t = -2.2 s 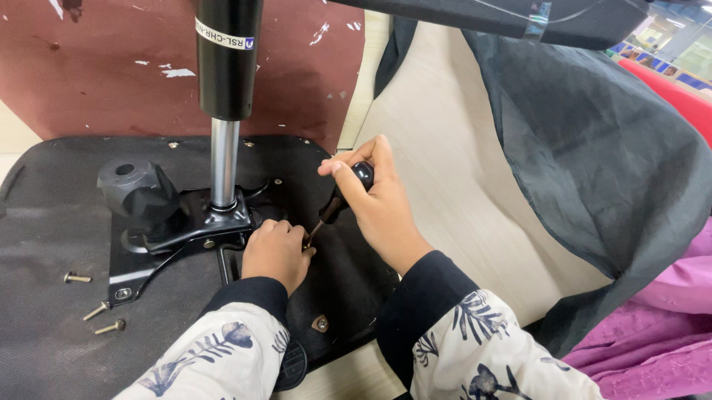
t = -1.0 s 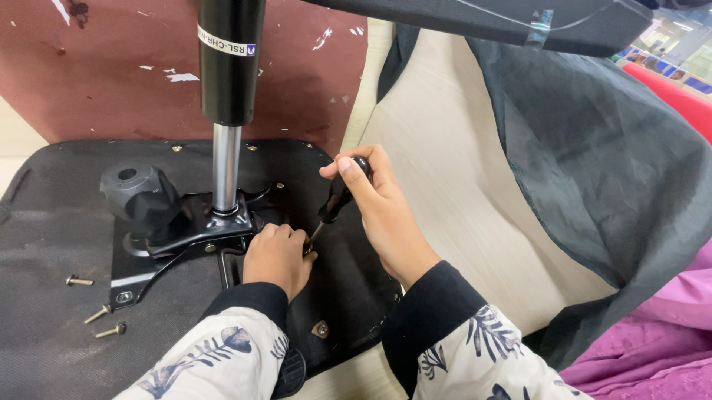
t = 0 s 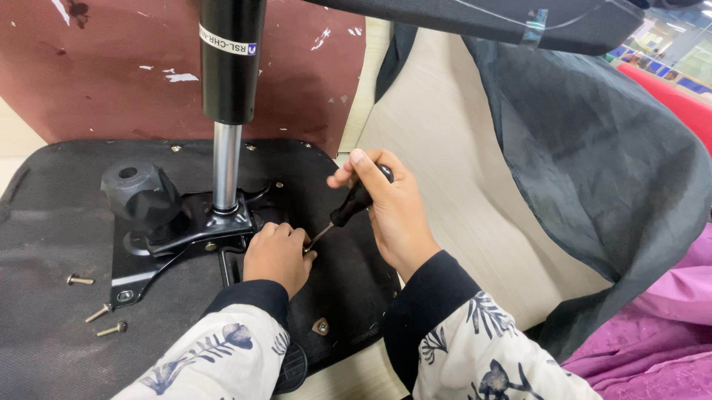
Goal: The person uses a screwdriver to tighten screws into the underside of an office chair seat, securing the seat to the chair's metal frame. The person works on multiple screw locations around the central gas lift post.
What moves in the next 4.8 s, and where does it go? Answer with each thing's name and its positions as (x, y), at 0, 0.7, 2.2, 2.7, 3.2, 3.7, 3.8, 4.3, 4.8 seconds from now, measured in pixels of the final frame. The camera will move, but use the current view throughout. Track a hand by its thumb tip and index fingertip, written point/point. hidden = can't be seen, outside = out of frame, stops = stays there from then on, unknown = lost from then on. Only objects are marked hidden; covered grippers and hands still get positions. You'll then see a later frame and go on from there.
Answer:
black-handled screwdriver: (348, 208) (347, 206) (343, 212) (340, 207) (345, 213) (343, 213) (341, 214) (334, 209) (327, 221)
right hand: (361, 156)/(352, 167) (379, 159)/(362, 158) (364, 223)/(343, 201) (339, 191)/(369, 187) (363, 229)/(362, 197) (350, 213)/(370, 201) (349, 218)/(377, 207) (354, 220)/(363, 204) (340, 212)/(346, 195)

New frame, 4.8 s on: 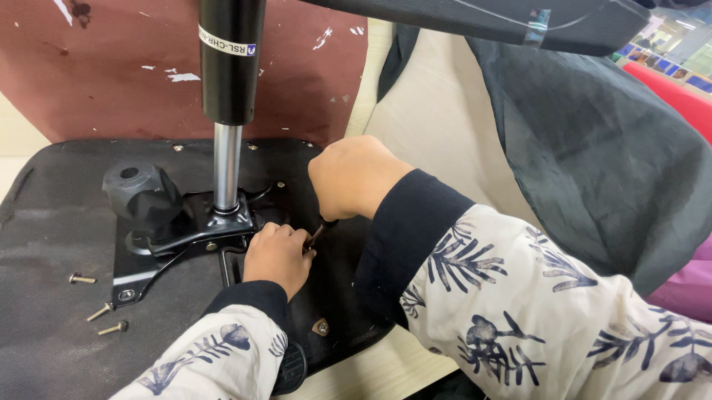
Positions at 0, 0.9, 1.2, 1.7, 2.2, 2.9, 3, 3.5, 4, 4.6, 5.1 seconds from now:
black-handled screwdriver: (329, 220) (333, 217) (329, 223) (331, 218) (326, 230) (331, 190) (331, 193) (329, 211) (342, 203) (345, 205) (355, 209)
left hand: (312, 252)/(304, 245) (311, 253)/(303, 242) (311, 253)/(301, 244) (312, 254)/(303, 244) (313, 252)/(307, 241) (327, 237)/(323, 234) (326, 236)/(322, 235) (319, 242)/(308, 216) (314, 249)/(298, 240) stops
right hand: (342, 211)/(349, 194) (352, 218)/(345, 197) (349, 207)/(349, 199) (345, 210)/(348, 198) (333, 219)/(339, 203) (316, 218)/(317, 202) (309, 226)/(301, 216) (295, 124)/(299, 173) (343, 84)/(329, 156) (347, 104)/(337, 153) (373, 122)/(359, 157)

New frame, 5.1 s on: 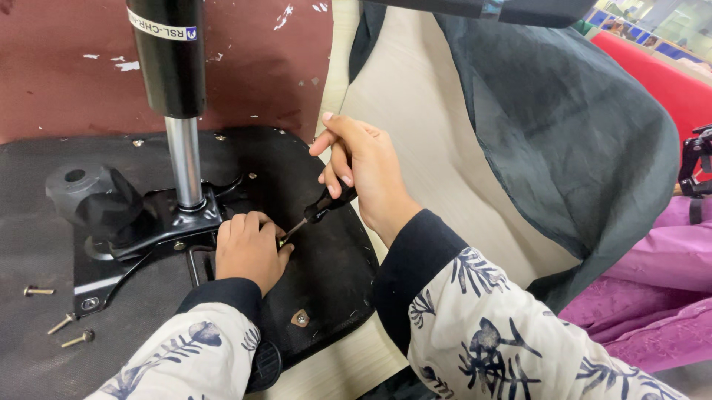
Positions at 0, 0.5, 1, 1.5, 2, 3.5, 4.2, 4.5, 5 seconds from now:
black-handled screwdriver: (319, 207) (325, 202) (325, 189) (314, 181) (315, 178) (311, 184) stops
right hand: (332, 115)/(320, 153) (338, 130)/(319, 150) (328, 155)/(314, 145) (303, 150)/(280, 146) (323, 140)/(301, 142) (312, 149)/(301, 167) (310, 130)/(304, 162) (320, 137)/(303, 143) (314, 142)/(303, 141)

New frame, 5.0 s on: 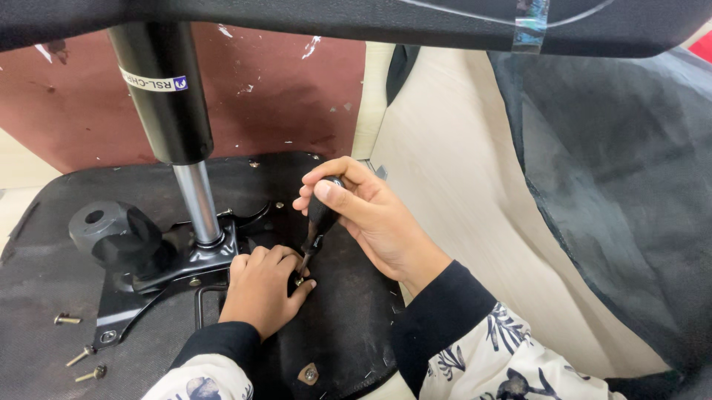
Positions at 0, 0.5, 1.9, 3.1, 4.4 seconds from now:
black-handled screwdriver: (317, 230) (319, 233) (314, 234) (313, 255) (333, 234)
right hand: (321, 184)/(311, 181) (314, 198)/(331, 195) (330, 193)/(301, 196) (298, 228)/(310, 221) (361, 185)/(336, 188)

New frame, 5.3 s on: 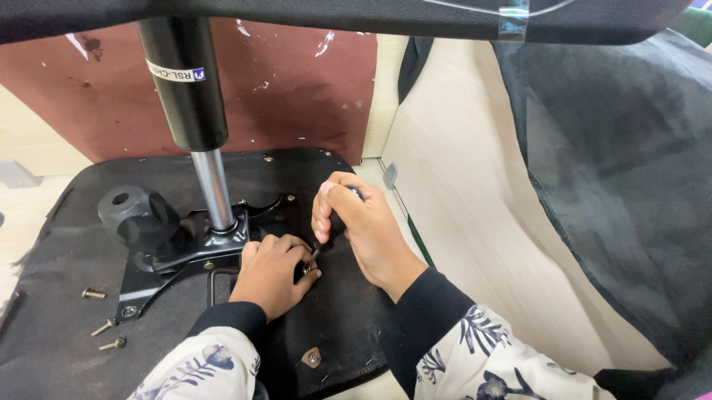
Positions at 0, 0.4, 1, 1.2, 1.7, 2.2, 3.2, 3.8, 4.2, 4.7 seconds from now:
black-handled screwdriver: (330, 229) (327, 223) (315, 217) (316, 219) (324, 222) (328, 225) (329, 234) (335, 239) (338, 238) (317, 240)
left hand: (315, 276)/(311, 262) (314, 276)/(309, 268) (312, 273)/(311, 266) (312, 273)/(310, 265) (316, 273)/(309, 264) (291, 289)/(299, 260) (303, 306)/(298, 271) stops
right hand: (326, 189)/(330, 213) (352, 156)/(331, 186) (312, 168)/(305, 180) (306, 180)/(310, 186) (350, 232)/(319, 204) (340, 226)/(335, 206) (338, 239)/(360, 224) (366, 252)/(354, 211) (367, 235)/(367, 216) (323, 239)/(336, 211)

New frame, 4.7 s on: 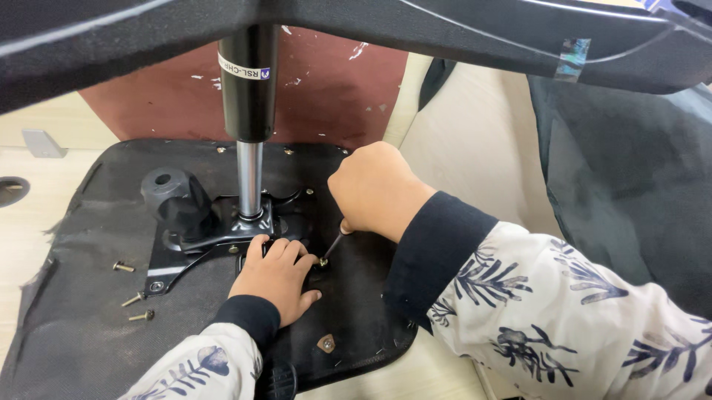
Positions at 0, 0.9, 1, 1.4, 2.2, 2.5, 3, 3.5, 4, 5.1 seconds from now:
brass-coloured screw: (323, 262) (306, 258) (307, 257) (307, 262) (310, 266) stops
right hand: (351, 230)/(365, 205) (362, 221)/(356, 211) (360, 222)/(362, 211) (353, 228)/(381, 227) (352, 226)/(350, 205) (350, 226)/(358, 200) (350, 235)/(367, 185) (367, 220)/(357, 198) (344, 218)/(360, 204) (346, 224)/(374, 215)

